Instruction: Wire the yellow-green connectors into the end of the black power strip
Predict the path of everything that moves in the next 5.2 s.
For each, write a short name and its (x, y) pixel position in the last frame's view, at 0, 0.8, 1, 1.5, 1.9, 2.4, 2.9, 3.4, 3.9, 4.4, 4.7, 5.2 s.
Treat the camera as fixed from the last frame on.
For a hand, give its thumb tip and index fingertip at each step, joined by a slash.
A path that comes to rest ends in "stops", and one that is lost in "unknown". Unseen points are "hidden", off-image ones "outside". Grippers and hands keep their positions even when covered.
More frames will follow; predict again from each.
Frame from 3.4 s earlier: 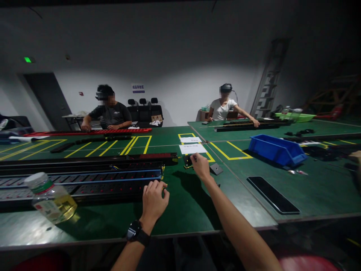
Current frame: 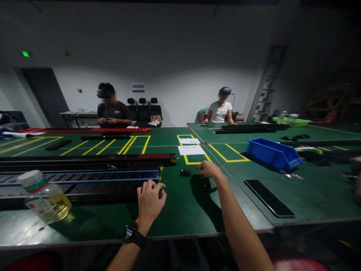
right hand: (201, 173)/(200, 172) (166, 176)/(166, 176) (162, 178)/(163, 177) (161, 181)/(162, 180) (160, 183)/(160, 182) (159, 184)/(160, 184) (161, 184)/(158, 187) (166, 184)/(159, 185) (167, 184)/(158, 187) (168, 184)/(161, 187) (169, 183)/(161, 186) (166, 188)/(164, 188)

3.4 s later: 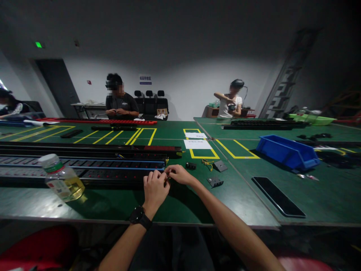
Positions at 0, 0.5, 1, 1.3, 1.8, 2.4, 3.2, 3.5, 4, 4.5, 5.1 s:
black terminal connector block: (191, 166) (191, 166) (191, 166) (191, 166) (191, 166) (191, 166) (189, 165) (187, 170) (178, 177) (172, 179) (172, 176)
right hand: (170, 174)/(164, 175) (172, 175)/(163, 177) (173, 175)/(166, 178) (174, 174)/(166, 177) (170, 179)/(169, 178) (170, 178)/(169, 178) (187, 168)/(191, 163) (187, 174)/(186, 168) (180, 181)/(175, 178) (173, 181)/(170, 177) (172, 178)/(169, 177)

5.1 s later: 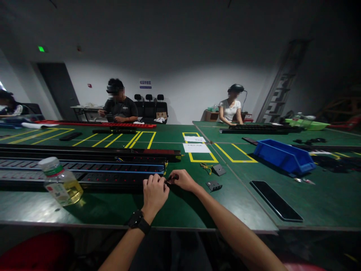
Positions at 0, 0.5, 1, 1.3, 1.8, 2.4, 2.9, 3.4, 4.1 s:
left hand: (164, 185)/(165, 184) (165, 184)/(164, 184) (165, 184)/(164, 184) (164, 184)/(164, 184) (165, 184)/(165, 184) (165, 183)/(164, 184) (164, 183)/(164, 181) (180, 183)/(185, 175) (184, 182)/(187, 172)
right hand: (171, 182)/(168, 180) (171, 182)/(170, 180) (171, 182)/(174, 183) (171, 182)/(175, 183) (171, 182)/(174, 183) (170, 182)/(174, 183) (176, 174)/(177, 174) stops

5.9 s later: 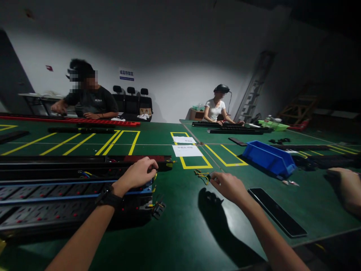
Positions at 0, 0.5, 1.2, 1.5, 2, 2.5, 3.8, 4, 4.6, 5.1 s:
short yellow-green wire: (204, 178) (204, 179) (202, 179) (205, 181) (203, 183) hidden (188, 208) (188, 205) (159, 174) (157, 174)
left hand: (154, 171)/(156, 170) (142, 180)/(146, 182) (142, 181)/(144, 184) (142, 181)/(144, 184) (142, 180)/(144, 184) (141, 181)/(144, 185) (179, 200)/(179, 200) (178, 200)/(176, 201) (154, 173)/(155, 175) (151, 176)/(151, 179)
right hand: (213, 180)/(212, 182) (201, 180)/(199, 181) (197, 179)/(194, 178) (198, 173)/(195, 173) (196, 176)/(193, 174) unknown

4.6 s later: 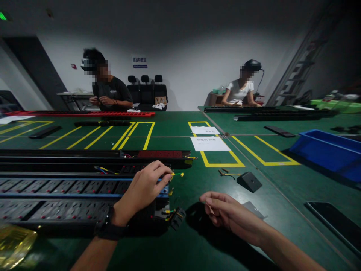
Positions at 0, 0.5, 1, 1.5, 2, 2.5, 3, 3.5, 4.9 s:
short yellow-green wire: (176, 175) (173, 173) (172, 182) (172, 185) (172, 186) (172, 187) stops
left hand: (170, 175)/(171, 176) (167, 177)/(167, 179) (167, 180)/(166, 184) (169, 182)/(168, 185) (170, 183)/(168, 186) (171, 186)/(169, 188) stops
right hand: (205, 199)/(201, 202) (206, 196)/(206, 200) (207, 195)/(209, 201) (207, 196)/(209, 201) (207, 196)/(208, 201) (206, 196)/(207, 202) stops

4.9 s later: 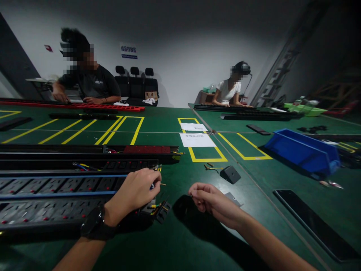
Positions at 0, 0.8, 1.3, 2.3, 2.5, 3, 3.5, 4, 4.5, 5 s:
dark square end cap: (231, 175) (231, 173) (229, 172) (215, 172) (209, 175) (195, 183) (194, 184) (197, 181) (196, 180) (173, 188)
right hand: (189, 193)/(190, 197) (232, 170)/(236, 176) (228, 176)/(231, 164) (212, 176)/(213, 159) (207, 181)/(206, 162) (196, 190)/(189, 175) (203, 182)/(201, 184) (211, 180)/(206, 181) (202, 183)/(201, 187) (184, 199)/(177, 193)

